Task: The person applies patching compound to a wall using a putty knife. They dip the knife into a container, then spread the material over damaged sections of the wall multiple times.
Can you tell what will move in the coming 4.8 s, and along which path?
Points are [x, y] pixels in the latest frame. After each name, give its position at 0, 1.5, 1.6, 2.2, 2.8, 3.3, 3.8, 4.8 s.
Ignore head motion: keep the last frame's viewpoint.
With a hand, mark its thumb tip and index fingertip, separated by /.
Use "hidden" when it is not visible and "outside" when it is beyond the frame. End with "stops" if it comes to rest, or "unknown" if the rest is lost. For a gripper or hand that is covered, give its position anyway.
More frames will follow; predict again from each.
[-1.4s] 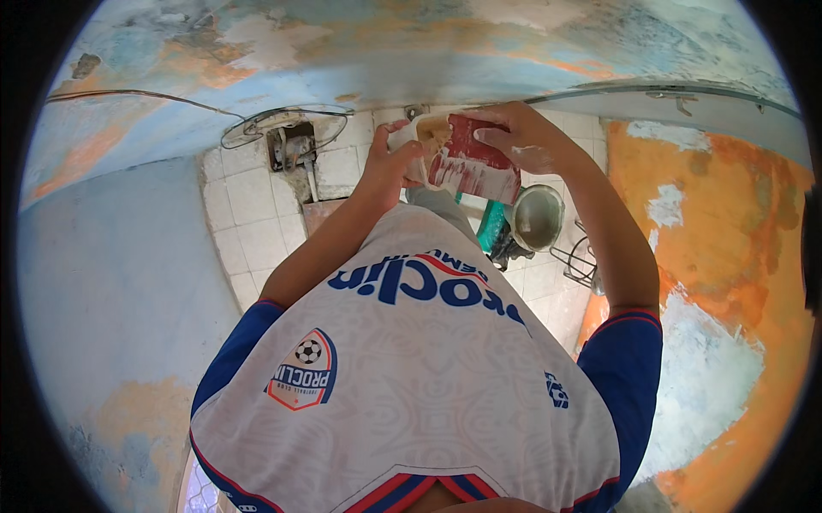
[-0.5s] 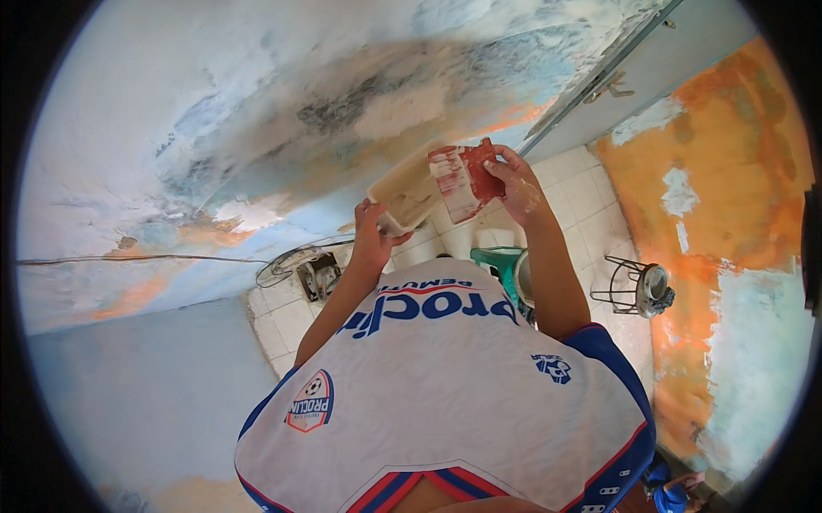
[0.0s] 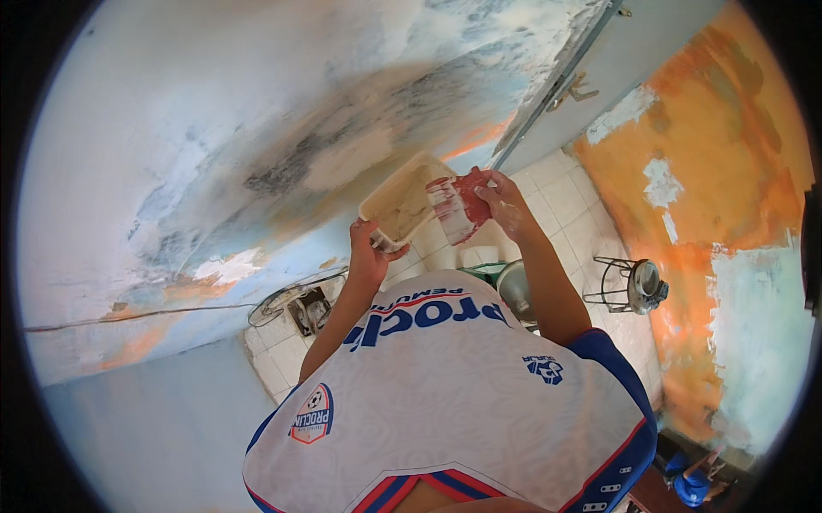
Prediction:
red putty knife: [460, 204] [418, 129] [447, 119] [485, 104] [413, 135] [399, 118] [526, 86] [382, 223]
cream rectangular plastic container: [405, 200] [380, 231] [380, 231] [382, 230] [382, 238] [366, 263] [359, 271] [348, 280]
left hand: [374, 220]/[371, 213] [357, 260]/[359, 254] [357, 260]/[359, 254] [358, 260]/[361, 252] [361, 267]/[359, 260] [351, 292]/[349, 281] [341, 302]/[344, 291] [333, 315]/[332, 303]
right hand: [479, 185]/[474, 176] [427, 130]/[434, 124] [450, 118]/[457, 116] [481, 101]/[484, 101] [421, 139]/[427, 132] [403, 154]/[407, 146] [508, 104]/[511, 102] [400, 231]/[396, 223]

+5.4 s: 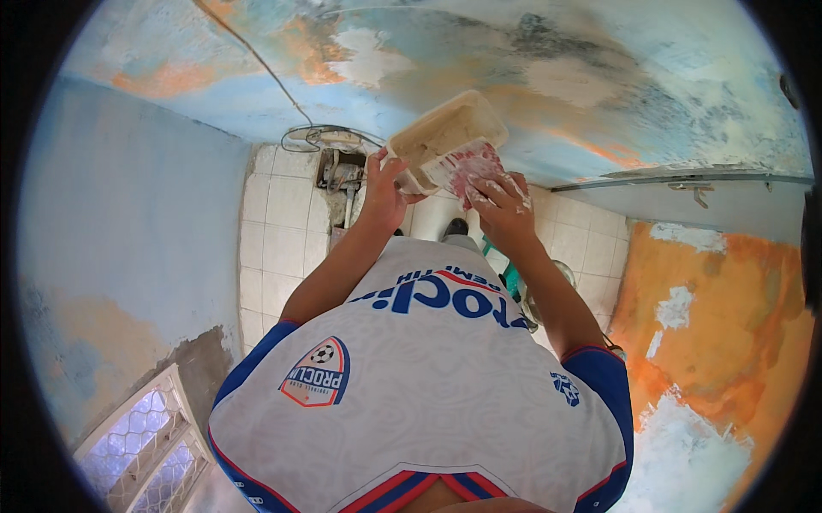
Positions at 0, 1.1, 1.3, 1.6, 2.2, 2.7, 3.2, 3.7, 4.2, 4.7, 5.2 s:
red putty knife: [467, 169] [416, 198] [436, 217] [451, 235] [549, 284] [552, 235] [600, 166] [627, 179] [657, 178] [710, 166] [669, 167]
cream rectangular plastic container: [444, 139] [421, 204] [446, 226] [474, 237] [514, 276] [486, 252] [474, 188] [413, 156] [419, 148] [411, 152] [410, 155]
left hand: [401, 160]/[393, 147] [373, 210]/[379, 177] [395, 221]/[404, 190] [429, 231]/[435, 203] [480, 272]/[481, 246] [454, 258]/[448, 235] [430, 192]/[433, 170] [374, 165]/[383, 158] [381, 153]/[390, 148] [371, 156]/[379, 155] [370, 160]/[377, 157]
right hand: [484, 203]/[475, 192] [437, 209]/[415, 195] [449, 224]/[433, 212] [464, 244]/[449, 233] [565, 280]/[557, 262] [571, 242]/[569, 222] [610, 178]/[618, 166] [630, 179]/[639, 175] [652, 181]/[656, 182] [702, 171]/[709, 173] [657, 169]/[665, 170]

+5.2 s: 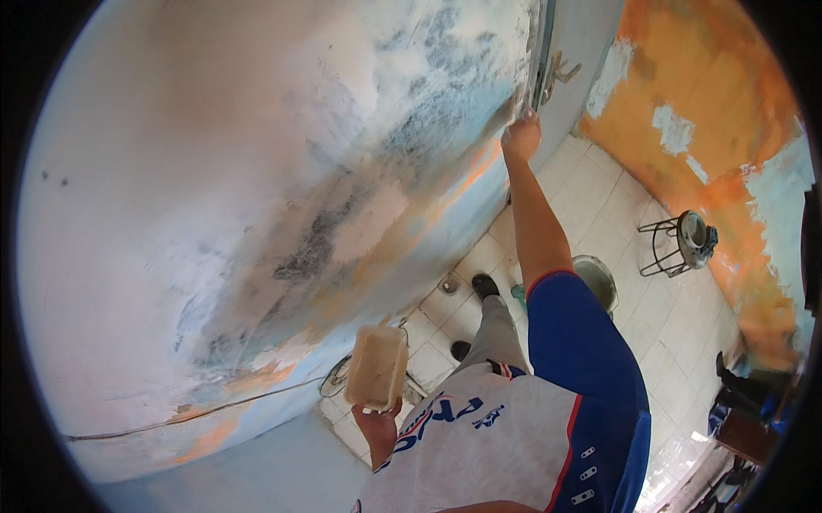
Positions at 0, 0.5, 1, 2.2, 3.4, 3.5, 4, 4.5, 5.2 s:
red putty knife: [520, 105] [519, 129] [517, 124] [515, 99] [460, 134] [415, 180] [438, 166] [469, 146] [465, 147]
cream rectangular plastic container: [378, 367] [385, 351] [386, 349] [390, 350] [388, 351] [387, 355] [385, 351] [373, 356] [376, 354]
left hand: [359, 403]/[365, 388] [366, 383]/[372, 370] [368, 381]/[372, 369] [368, 385]/[376, 371] [367, 386]/[374, 374] [365, 386]/[373, 374] [363, 385]/[374, 374] [352, 390]/[363, 380] [354, 386]/[366, 377]
right hand: [517, 123]/[521, 112] [508, 139]/[507, 130] [511, 133]/[509, 139] [497, 125]/[498, 128] [446, 157]/[448, 153] [416, 201]/[418, 188] [439, 182]/[446, 171] [473, 156]/[477, 140] [471, 160]/[475, 144]

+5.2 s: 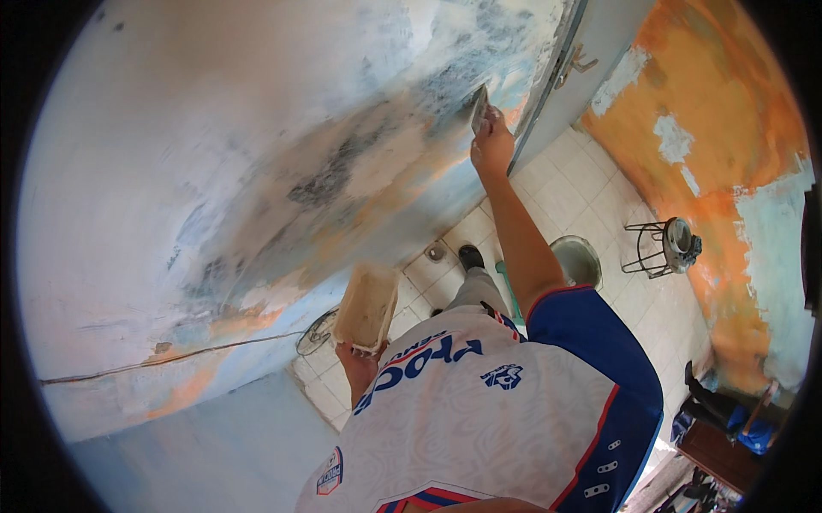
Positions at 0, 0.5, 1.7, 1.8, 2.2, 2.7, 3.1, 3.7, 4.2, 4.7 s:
red putty knife: [482, 110] [492, 115] [488, 116] [493, 116] [502, 106] [557, 96] [443, 150] [479, 129] [514, 84] [493, 173]
cream rectangular plastic container: [366, 307] [357, 316] [361, 318] [362, 319] [363, 314] [367, 311] [368, 311] [372, 313] [369, 317] [389, 292]
left hand: [341, 337]/[352, 330] [336, 351]/[345, 344] [340, 352]/[349, 345] [341, 353]/[349, 347] [343, 347]/[351, 339] [345, 344]/[354, 338] [346, 346]/[353, 340] [353, 349]/[357, 342] [350, 354]/[357, 347] [367, 324]/[359, 310]
right hand: [487, 123]/[492, 110] [502, 123]/[506, 114] [498, 121]/[503, 116] [503, 120]/[509, 117] [494, 123]/[501, 118] [543, 104]/[547, 105] [447, 158]/[450, 146] [490, 134]/[487, 138] [513, 98]/[514, 84] [511, 190]/[506, 177]

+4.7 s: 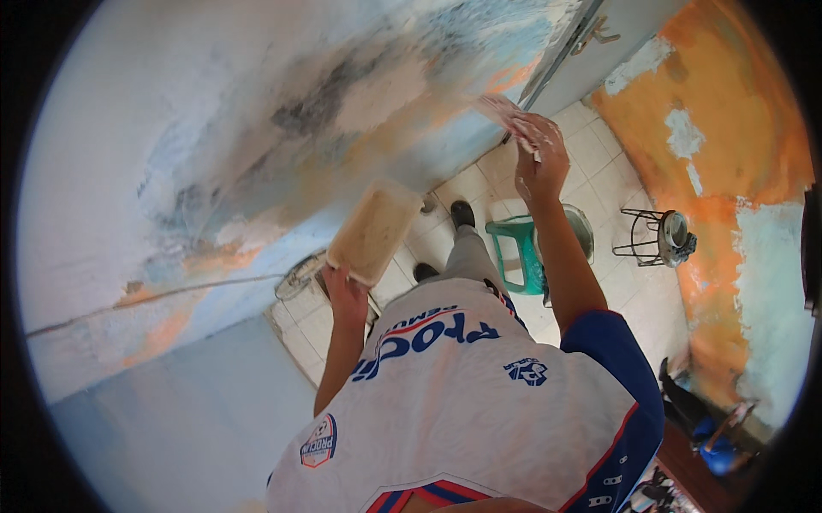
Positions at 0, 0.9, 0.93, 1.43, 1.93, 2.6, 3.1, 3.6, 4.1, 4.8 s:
red putty knife: [502, 114] [515, 43] [497, 58] [492, 46] [450, 46] [453, 91] [438, 75] [415, 92] [499, 9] [411, 73]
cream rectangular plastic container: [374, 232] [364, 243] [364, 243] [392, 212] [401, 212] [392, 222] [385, 228] [393, 223] [396, 221] [402, 214]
left hand: [347, 264]/[340, 249] [342, 281]/[345, 275] [342, 281]/[345, 275] [370, 244]/[374, 238] [385, 244]/[380, 237] [378, 258]/[374, 252] [371, 264]/[371, 257] [381, 257]/[371, 254] [387, 255]/[383, 250] [393, 245]/[383, 236]
right hand: [518, 136]/[516, 121] [513, 60]/[513, 67] [499, 74]/[498, 82] [490, 67]/[493, 77] [445, 87]/[453, 64] [467, 87]/[472, 83] [460, 90]/[463, 83] [450, 96]/[452, 84] [507, 38]/[505, 44] [453, 84]/[451, 80]

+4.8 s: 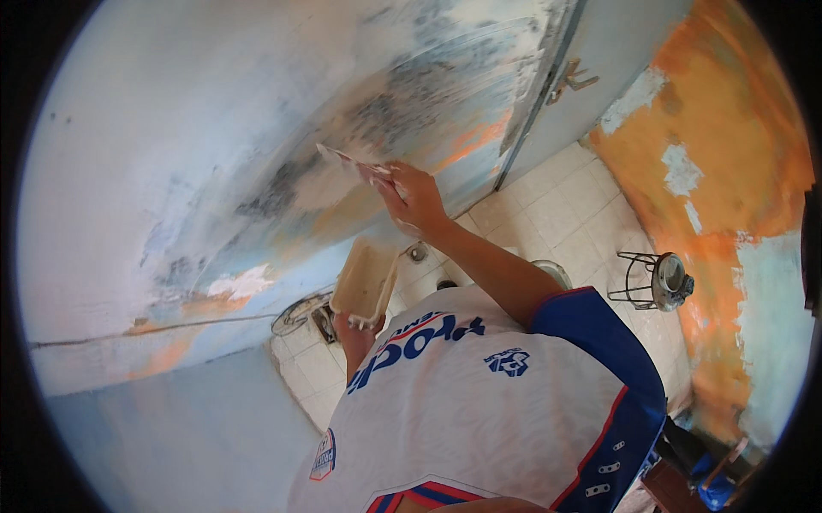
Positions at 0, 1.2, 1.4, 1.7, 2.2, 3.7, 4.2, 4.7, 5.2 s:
red putty knife: [352, 163] [379, 297] [353, 302] [334, 297] [360, 324] [546, 67] [413, 109] [417, 89] [438, 49]
cream rectangular plastic container: [366, 280] [333, 312] [328, 316] [321, 323] [343, 331] [383, 239] [396, 245] [394, 256] [393, 265]
left hand: [353, 309]/[350, 297] [310, 335]/[309, 321] [306, 343]/[297, 325] [303, 348]/[289, 325] [320, 339]/[314, 320] [349, 265]/[348, 255] [364, 272]/[366, 263] [366, 283]/[368, 276] [366, 292]/[367, 283]
right hand: [392, 171]/[391, 165] [395, 297]/[392, 280] [356, 294]/[350, 274] [334, 299]/[335, 284] [347, 320]/[342, 311] [547, 81]/[560, 72] [434, 122]/[437, 110] [426, 111]/[433, 98] [441, 67]/[433, 76]

